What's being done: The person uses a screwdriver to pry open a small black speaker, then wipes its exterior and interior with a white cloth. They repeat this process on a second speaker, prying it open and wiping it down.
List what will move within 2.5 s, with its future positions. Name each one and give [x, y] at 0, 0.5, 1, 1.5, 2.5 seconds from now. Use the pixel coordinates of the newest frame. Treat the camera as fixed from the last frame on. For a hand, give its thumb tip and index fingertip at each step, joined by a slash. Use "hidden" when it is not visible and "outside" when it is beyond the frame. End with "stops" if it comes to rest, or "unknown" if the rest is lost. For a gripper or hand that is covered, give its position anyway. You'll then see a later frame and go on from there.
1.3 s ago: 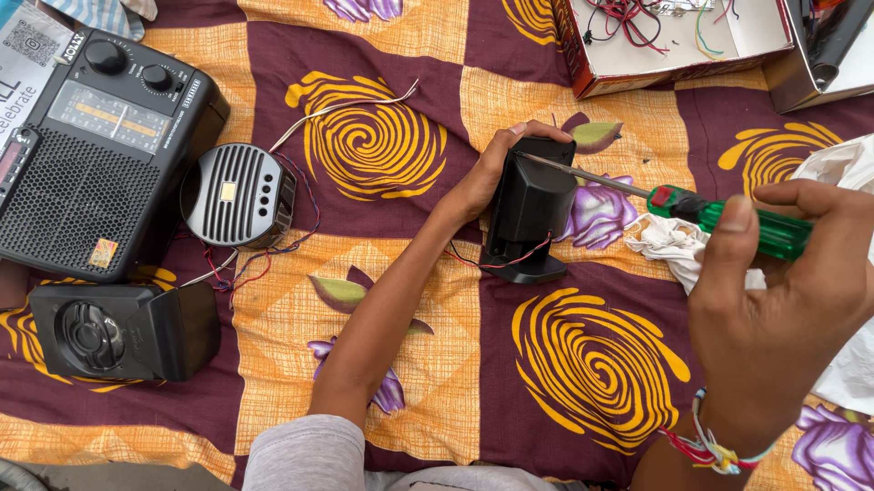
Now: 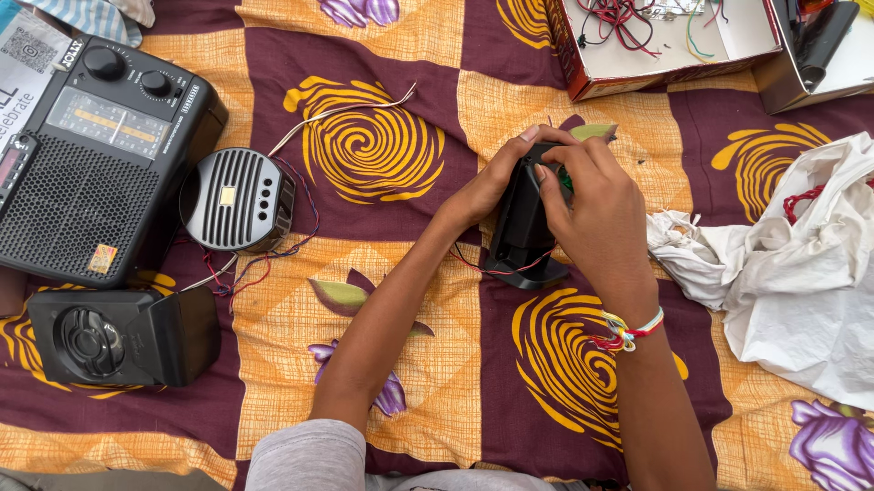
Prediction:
green-handled screwdriver: [563, 179] [578, 178] [672, 173] [744, 173] [717, 305]
small black speaker with red wire: [526, 218] [530, 218] [539, 209] [536, 206] [535, 196]
left hand: [534, 133]/[574, 149] [537, 133]/[575, 148] [530, 131]/[573, 143] [522, 127]/[568, 143] [503, 113]/[565, 124]
right hand: [543, 174]/[553, 163] [561, 168]/[571, 165] [657, 166]/[664, 168] [725, 178]/[737, 176] [755, 347]/[789, 337]

